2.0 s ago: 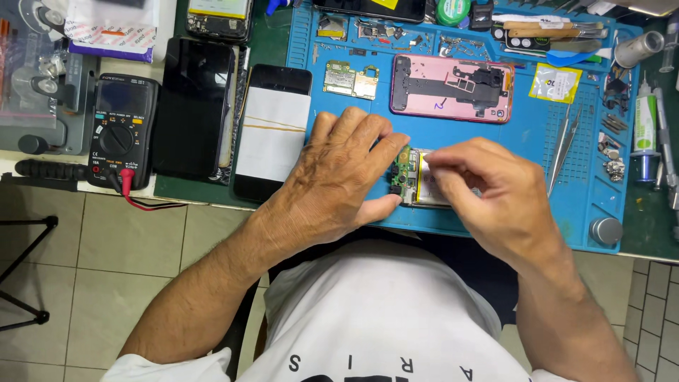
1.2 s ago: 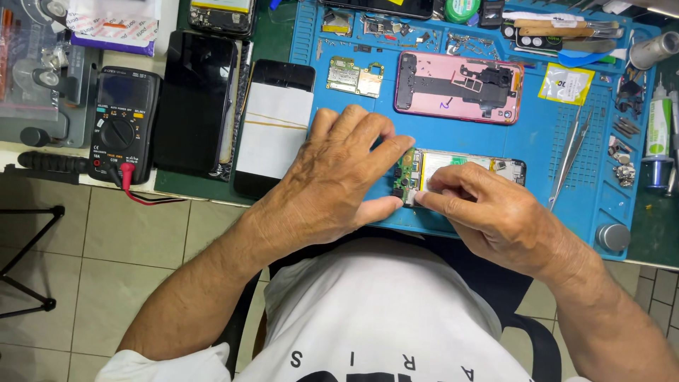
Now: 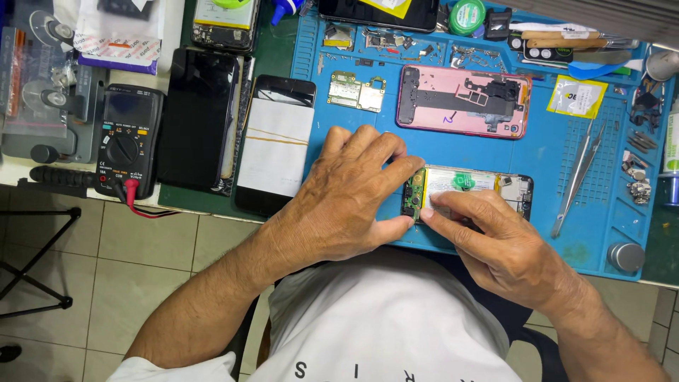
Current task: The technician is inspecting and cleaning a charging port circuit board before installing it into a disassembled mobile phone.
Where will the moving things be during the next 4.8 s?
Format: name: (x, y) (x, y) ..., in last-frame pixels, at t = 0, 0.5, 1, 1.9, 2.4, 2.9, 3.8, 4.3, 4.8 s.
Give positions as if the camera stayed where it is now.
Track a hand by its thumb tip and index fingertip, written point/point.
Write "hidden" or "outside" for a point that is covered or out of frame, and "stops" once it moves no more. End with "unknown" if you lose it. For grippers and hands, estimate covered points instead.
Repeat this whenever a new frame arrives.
opened phone chassis with battery: (468, 192) (471, 194) (446, 190) stops
left hand: (411, 219)/(417, 171) (408, 215)/(403, 179) (405, 228)/(414, 165) (400, 214)/(401, 197) (406, 209)/(414, 182) (407, 210)/(412, 183) (403, 209)/(404, 185) (401, 208)/(402, 187) (399, 209)/(398, 190)
right hand: (453, 231)/(428, 215) (454, 232)/(428, 215) (453, 231)/(427, 213) (453, 228)/(425, 212) (453, 229)/(426, 213) (451, 228)/(428, 212) (431, 221)/(416, 210) (442, 221)/(416, 210) (421, 227)/(416, 221)

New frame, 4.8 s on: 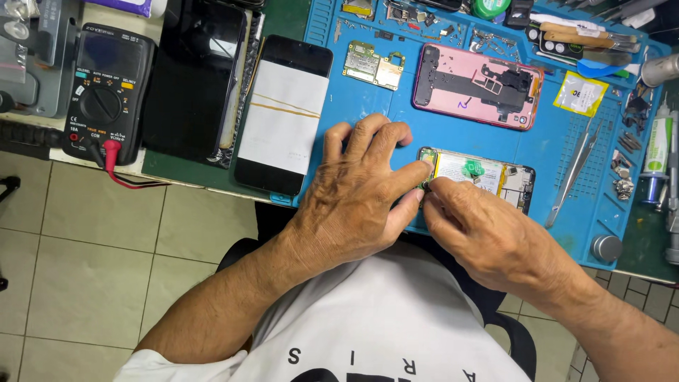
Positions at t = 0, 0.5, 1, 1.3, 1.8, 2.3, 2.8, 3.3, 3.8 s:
left hand: (415, 192)/(417, 172) (418, 194)/(422, 168) (405, 189)/(424, 163) (386, 177)/(424, 169) (382, 187)/(421, 191) (389, 187)/(425, 188) (384, 185)/(420, 187) stops
right hand: (438, 212)/(430, 205) (473, 185)/(445, 171) (471, 173)/(434, 164) (478, 172)/(431, 164) (481, 172)/(436, 165) (428, 216)/(435, 205) (439, 191)/(441, 185) (427, 210)/(428, 203) (441, 194)/(440, 184)

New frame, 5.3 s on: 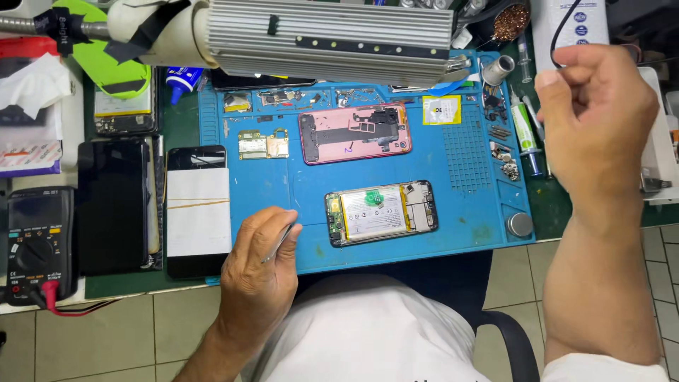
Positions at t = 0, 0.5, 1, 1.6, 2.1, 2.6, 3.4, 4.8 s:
metal tweezers: (279, 242) (266, 255) (262, 261) (284, 300) (289, 294) (287, 273) stops
slim silver screwdriver: hidden hidden hidden (423, 197) (400, 219) (395, 240) (365, 278) (395, 280)
left hand: (296, 230)/(292, 213) (289, 233)/(280, 218) (287, 235)/(278, 222) (314, 277)/(301, 262) (317, 273)/(308, 259) (315, 256)/(307, 244) stops
right hand: (543, 69)/(560, 52) (465, 36)/(459, 36) unknown

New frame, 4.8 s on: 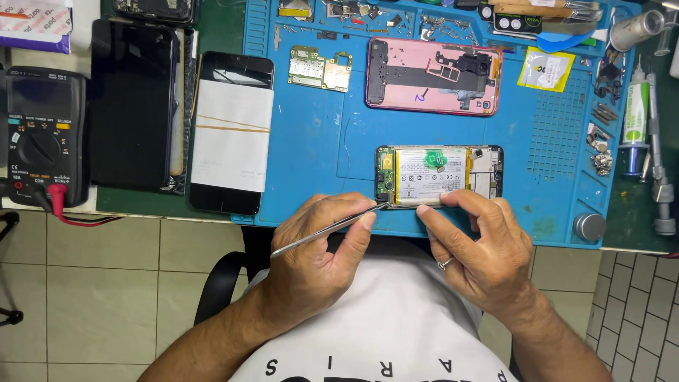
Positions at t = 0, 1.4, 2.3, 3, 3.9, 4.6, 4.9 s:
metal tweezers: (326, 230) (332, 227) (339, 220) (342, 220) (331, 214) stops
slim silver screwdriver: (447, 262) (430, 260) (427, 261) (414, 260) (421, 261) (453, 252) (496, 216)
left hand: (369, 219)/(364, 204) (373, 217)/(367, 202) (374, 209)/(370, 196) (373, 209)/(367, 197) (369, 208)/(364, 193) (370, 202)/(367, 192) (370, 201)/(366, 191)
right hand: (437, 226)/(424, 210) (417, 227)/(401, 209) (417, 228)/(397, 211) (413, 219)/(395, 210) (415, 219)/(397, 208) (420, 230)/(421, 207) (489, 222)/(443, 193)

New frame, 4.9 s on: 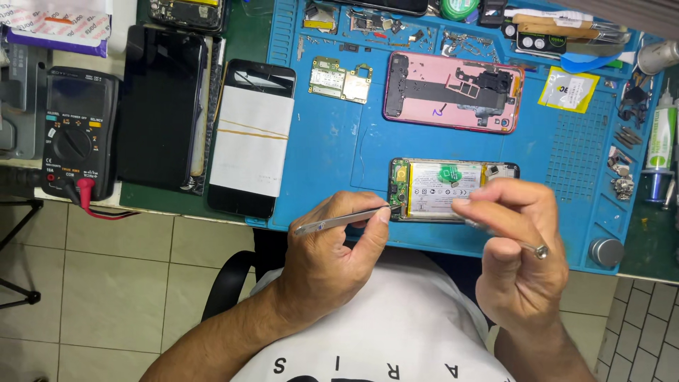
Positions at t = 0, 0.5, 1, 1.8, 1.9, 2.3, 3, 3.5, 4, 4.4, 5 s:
metal tweezers: (343, 220) (342, 215) (343, 216) (342, 216) (341, 217) (340, 219) (338, 218) (329, 211) (356, 135) (360, 124) (360, 124)
slim silver screwdriver: (507, 237) (450, 200) (445, 197) (445, 197) (445, 196) (445, 194) (446, 197) (491, 194) (583, 201) (604, 213) (604, 213)
left hand: (381, 213)/(378, 203) (380, 208)/(376, 203) (381, 209)/(377, 204) (379, 209)/(375, 201) (379, 210)/(375, 200) (379, 208)/(377, 201) (379, 209)/(378, 202) (375, 208)/(376, 202) (346, 182)/(333, 197) (393, 207)/(375, 180) (426, 242)/(409, 190)
right hand: (500, 243)/(455, 210) (437, 200)/(441, 199) (432, 199)/(434, 200) (430, 201)/(433, 202) (431, 200)/(432, 200) (430, 201)/(433, 201) (431, 199)/(434, 200) (466, 186)/(462, 194) (555, 204)/(566, 201) (448, 242)/(459, 208) (465, 196)/(478, 186)

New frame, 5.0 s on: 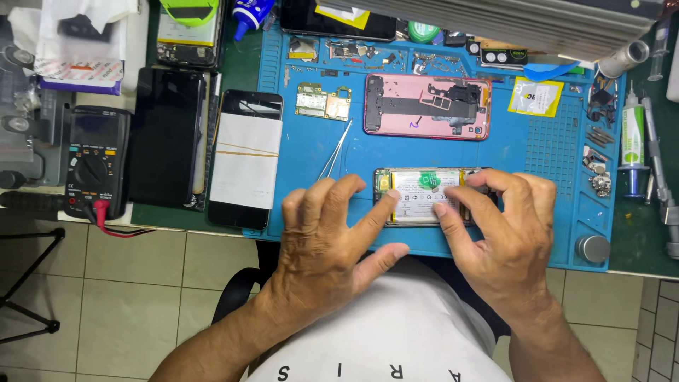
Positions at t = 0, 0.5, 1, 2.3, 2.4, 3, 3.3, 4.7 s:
phone motherboard with metal shields: (324, 102) (328, 105) (323, 103) (404, 206) (400, 205) (400, 202) (401, 201) (409, 205)
left hand: (403, 242)/(385, 194) (309, 117)/(306, 91) (312, 116)/(303, 93) (406, 241)/(393, 178) (402, 237)/(390, 176) (401, 228)/(388, 175) (403, 228)/(390, 172) (406, 240)/(396, 171)
right hand: (441, 198)/(452, 188) (451, 197)/(453, 190) (460, 199)/(462, 190) (461, 219)/(439, 201) (476, 203)/(471, 190) (496, 181)/(494, 169) (477, 176)/(476, 164) (427, 205)/(424, 198)

